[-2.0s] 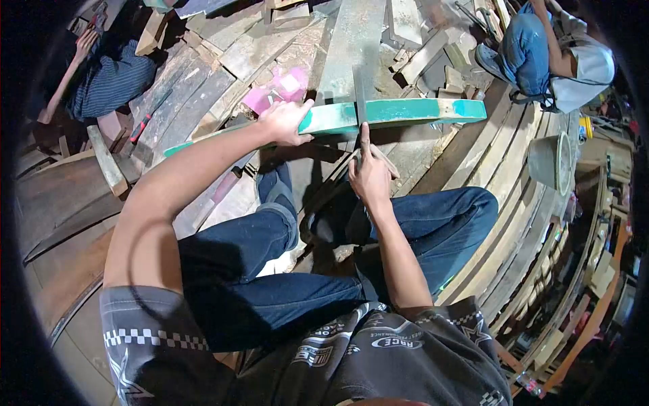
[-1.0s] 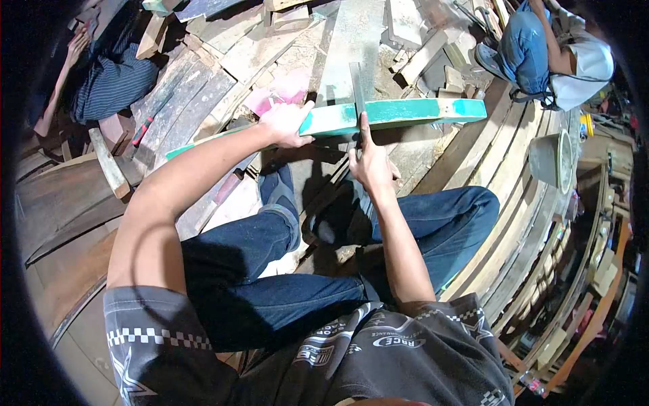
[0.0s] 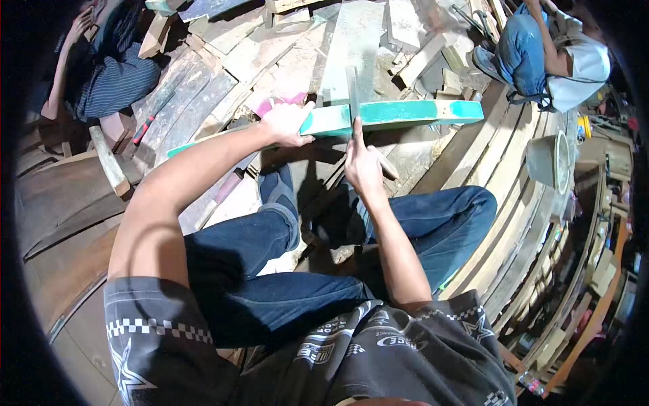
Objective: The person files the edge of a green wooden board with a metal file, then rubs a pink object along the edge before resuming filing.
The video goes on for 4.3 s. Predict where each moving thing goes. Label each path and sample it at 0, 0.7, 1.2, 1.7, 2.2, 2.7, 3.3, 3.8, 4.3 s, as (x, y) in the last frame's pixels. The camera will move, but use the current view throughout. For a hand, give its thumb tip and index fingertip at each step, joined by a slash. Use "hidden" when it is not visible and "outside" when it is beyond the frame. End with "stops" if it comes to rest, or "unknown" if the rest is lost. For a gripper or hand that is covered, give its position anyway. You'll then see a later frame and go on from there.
metal file: (354, 104) (362, 111) (363, 107) (369, 109) (372, 106) (375, 104) (389, 91) (389, 96) (394, 93)
right hand: (352, 150)/(366, 120) (361, 154)/(374, 128) (360, 151)/(376, 123) (368, 154)/(380, 125) (368, 150)/(383, 123) (371, 146)/(385, 119) (381, 126)/(397, 101) (381, 134)/(397, 109) (386, 128)/(401, 105)

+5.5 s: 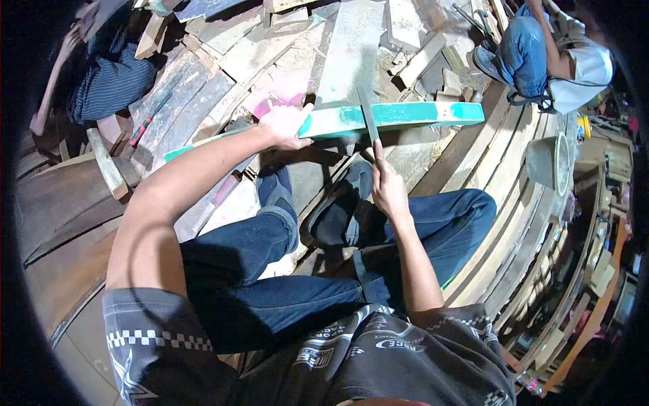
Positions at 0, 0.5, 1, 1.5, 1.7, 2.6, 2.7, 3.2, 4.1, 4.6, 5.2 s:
metal file: (370, 123) (366, 124) (364, 122) (362, 124) (357, 98) (358, 110) (356, 103) (354, 98) (347, 98) (355, 94) (361, 99)
right hand: (375, 168)/(381, 138) (373, 169)/(378, 141) (369, 165)/(375, 137) (369, 170)/(372, 142) (359, 143)/(369, 114) (358, 157)/(370, 127) (358, 146)/(369, 117) (354, 140)/(364, 112) (350, 143)/(359, 113) (353, 139)/(366, 110) (361, 142)/(372, 112)

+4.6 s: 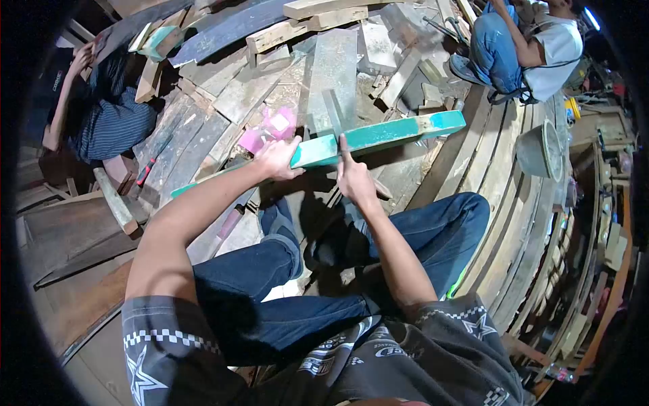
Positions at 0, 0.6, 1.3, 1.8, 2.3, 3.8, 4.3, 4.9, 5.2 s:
metal file: (336, 122) (342, 125) (352, 146) (355, 146) (357, 143) (350, 163) (349, 162) stops
right hand: (340, 163)/(348, 134) (348, 164)/(353, 136) (359, 185)/(363, 159) (359, 184)/(366, 157) (363, 181)/(369, 155) (355, 201)/(371, 171) (353, 201)/(366, 171) stops

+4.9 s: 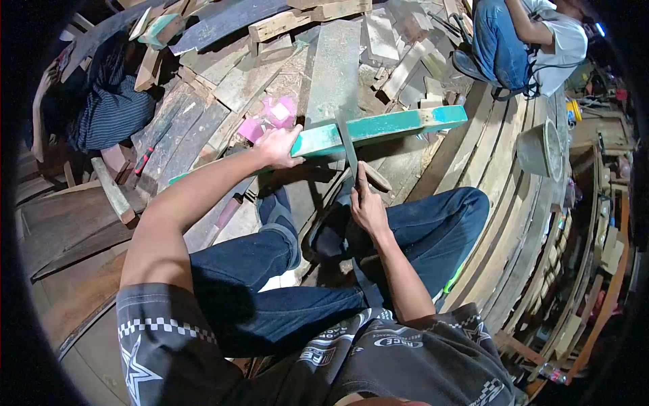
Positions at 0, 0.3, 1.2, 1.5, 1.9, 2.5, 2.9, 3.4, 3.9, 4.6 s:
right hand: (353, 190)/(367, 161) (356, 191)/(365, 162) (355, 191)/(365, 162) (356, 191)/(365, 162) (354, 191)/(365, 162) (353, 189)/(366, 160) (353, 189)/(365, 161) (353, 189)/(363, 162) (353, 188)/(363, 160) (361, 206)/(364, 174)

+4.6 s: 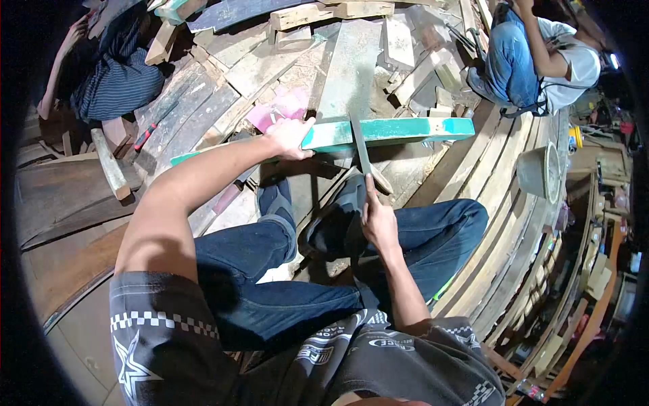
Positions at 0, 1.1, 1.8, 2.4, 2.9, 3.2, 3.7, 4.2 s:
metal file: (362, 152) (352, 138) (354, 118) (353, 125) (351, 120) (357, 126) (365, 120) (366, 123)
right hand: (366, 206)/(373, 175) (349, 186)/(359, 156) (350, 163)/(361, 133) (348, 171)/(362, 143) (348, 165)/(360, 137) (356, 166)/(365, 139) (363, 162)/(370, 137) (363, 165)/(374, 138)

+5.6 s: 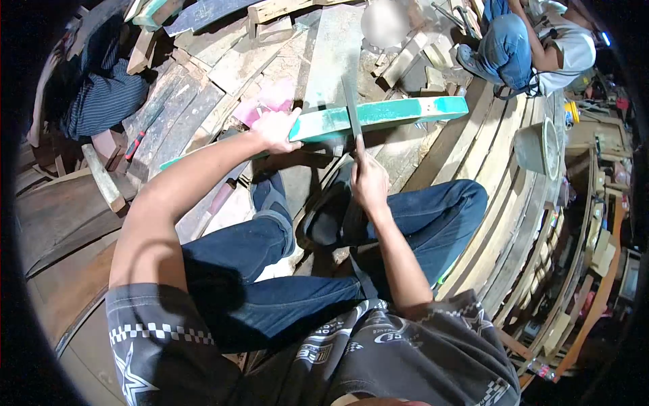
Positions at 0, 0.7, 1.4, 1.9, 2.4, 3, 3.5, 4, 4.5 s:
metal file: (354, 117) (355, 108) (361, 123) (363, 120) (363, 118) (364, 112) (365, 111) (364, 118) (370, 120)
right hand: (358, 162)/(363, 134) (355, 154)/(363, 125) (364, 170)/(370, 142) (362, 165)/(371, 139) (362, 164)/(372, 136) (363, 156)/(371, 134) (368, 134)/(365, 149) (369, 141)/(361, 157) (374, 141)/(364, 159)

